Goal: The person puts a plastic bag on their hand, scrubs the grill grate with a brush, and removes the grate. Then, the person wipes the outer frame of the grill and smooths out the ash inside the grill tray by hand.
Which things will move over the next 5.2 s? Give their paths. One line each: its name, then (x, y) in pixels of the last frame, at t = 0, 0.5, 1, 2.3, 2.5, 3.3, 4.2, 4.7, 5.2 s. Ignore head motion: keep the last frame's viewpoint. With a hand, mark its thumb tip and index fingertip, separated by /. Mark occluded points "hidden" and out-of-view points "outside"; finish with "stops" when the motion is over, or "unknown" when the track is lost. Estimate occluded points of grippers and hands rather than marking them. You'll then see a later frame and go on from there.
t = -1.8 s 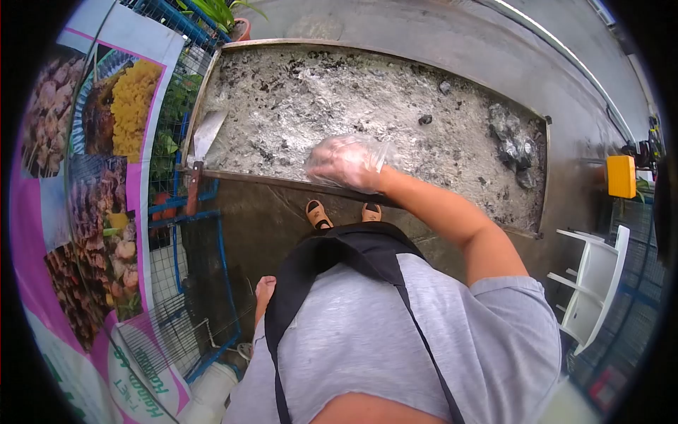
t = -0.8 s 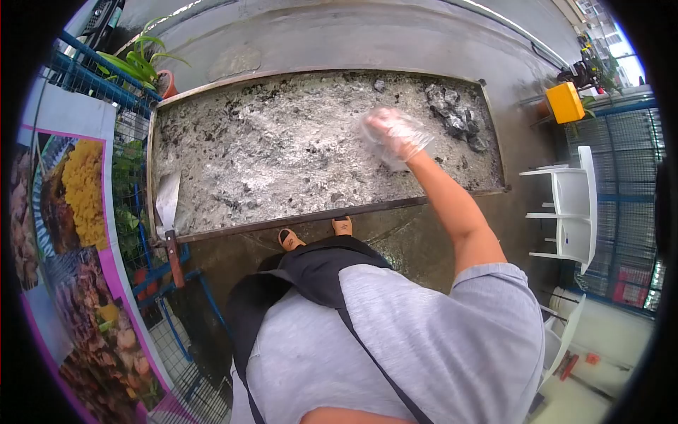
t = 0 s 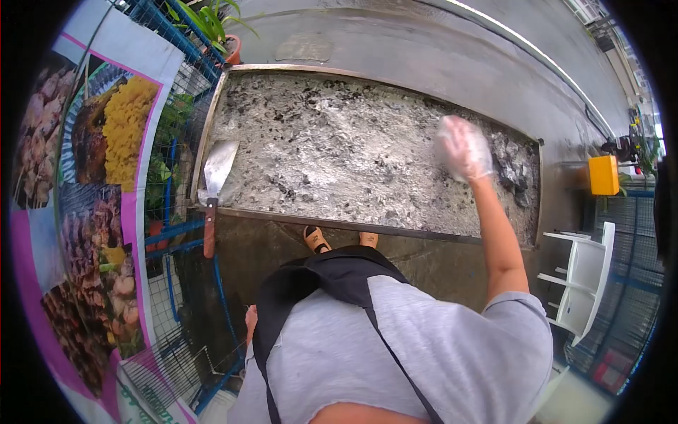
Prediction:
metal spatula with wooden handle: (213, 192) (213, 192) (214, 191) (199, 161) (203, 160) (180, 149) (173, 152) (174, 148) (175, 145)
crumpled clear plastic bag: hidden hidden (202, 197) (218, 182) (220, 183) (209, 192) (213, 188) (220, 187) (222, 189)
left hand: (259, 304)/(259, 303) (246, 297)/(243, 297) (209, 222)/(204, 222) (208, 196)/(199, 194) (209, 195)/(199, 194) (198, 185)/(191, 184) (196, 188)/(188, 186) (199, 187)/(193, 185) (202, 187)/(196, 184)
right hand: (446, 134)/(448, 121) (278, 124)/(295, 92) (250, 148)/(256, 114) (231, 129)/(235, 110) (233, 140)/(237, 114) (275, 169)/(277, 135) (227, 125)/(236, 97) unknown

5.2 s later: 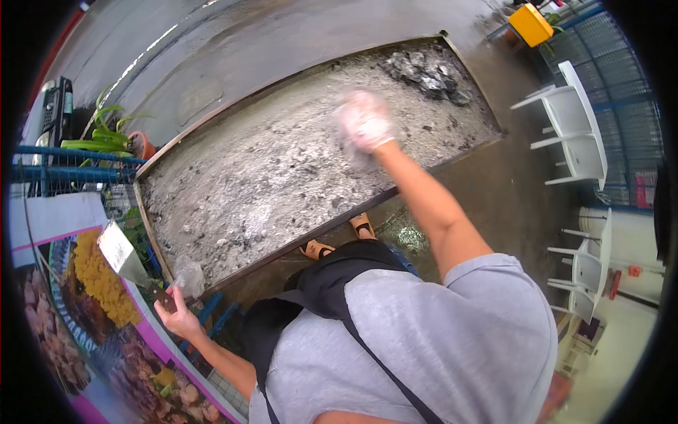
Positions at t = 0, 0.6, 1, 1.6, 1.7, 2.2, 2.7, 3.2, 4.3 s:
metal spatula with wooden handle: (136, 271) (138, 280) (137, 281) (131, 281) (129, 279) (100, 287) (89, 288) (90, 279) (90, 264)
crumpled clear plastic bag: (190, 280) (188, 278) (187, 280) (179, 282) (176, 281) (150, 277) (139, 278) (139, 275) (145, 262)
left hand: (174, 289)/(169, 289) (173, 293)/(169, 294) (175, 296)/(167, 296) (167, 292)/(161, 296) (163, 289)/(158, 293) (136, 292)/(131, 295) (125, 292)/(119, 296) (125, 286)/(119, 289) (127, 274)/(120, 275)
right hand: (347, 119)/(350, 100) (405, 123)/(402, 101) (360, 176)/(349, 135) (243, 267)/(208, 259) (227, 267)/(196, 260) (206, 279)/(181, 269) (179, 240)/(163, 237) (153, 215)/(148, 204) (202, 193)/(186, 176)

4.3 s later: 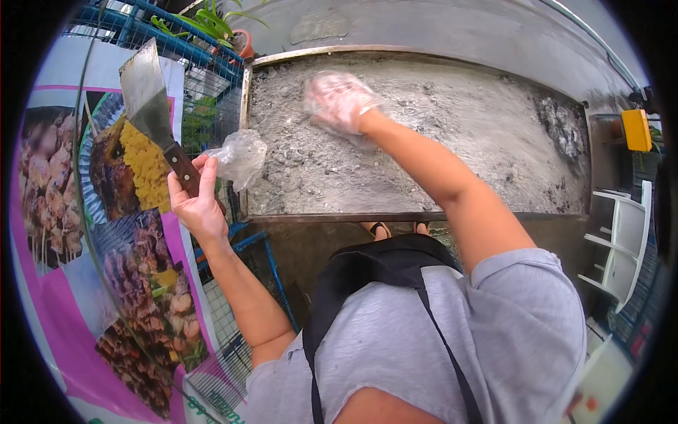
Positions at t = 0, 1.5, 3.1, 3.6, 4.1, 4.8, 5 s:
metal spatula with wooden handle: (160, 128) (165, 128) (197, 96) (232, 85) (311, 70) (362, 46) (396, 30)
crumpled clear plastic bag: (243, 158) (243, 161) (281, 149) (318, 143) (381, 158) (412, 141) (433, 131)
left hand: (210, 162)/(197, 159) (212, 162)/(201, 160) (246, 146)/(236, 140) (284, 142)/(270, 137) (357, 149)/(342, 143) (394, 125)/(379, 117) (420, 111)/(407, 103)
right hand: (328, 116)/(318, 90) (292, 194)/(277, 184) (444, 193)/(431, 171) (566, 149)/(578, 141) (514, 130)/(508, 112) (505, 102)/(502, 89) (493, 111)/(479, 98)

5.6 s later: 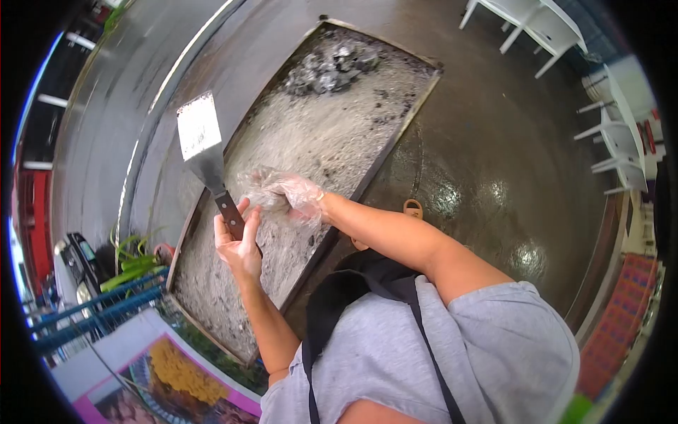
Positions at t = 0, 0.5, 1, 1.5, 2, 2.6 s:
metal spatula with wooden handle: (211, 170) (326, 108) (248, 307) hidden hidden hidden
crumpled clear plastic bag: (261, 188) (444, 126) (506, 109) (539, 107) (592, 170) (579, 191)
left hand: (253, 213)/(240, 206) (355, 168)/(334, 160) (291, 315)/(279, 318) (271, 333)/(270, 338) (365, 138)/(349, 134) (402, 120)/(401, 112)
right hand: (267, 174)/(259, 178) (446, 117)/(435, 112) (512, 113)/(501, 92) (547, 112)/(541, 100) (595, 173)/(596, 169) (581, 191)/(584, 191)

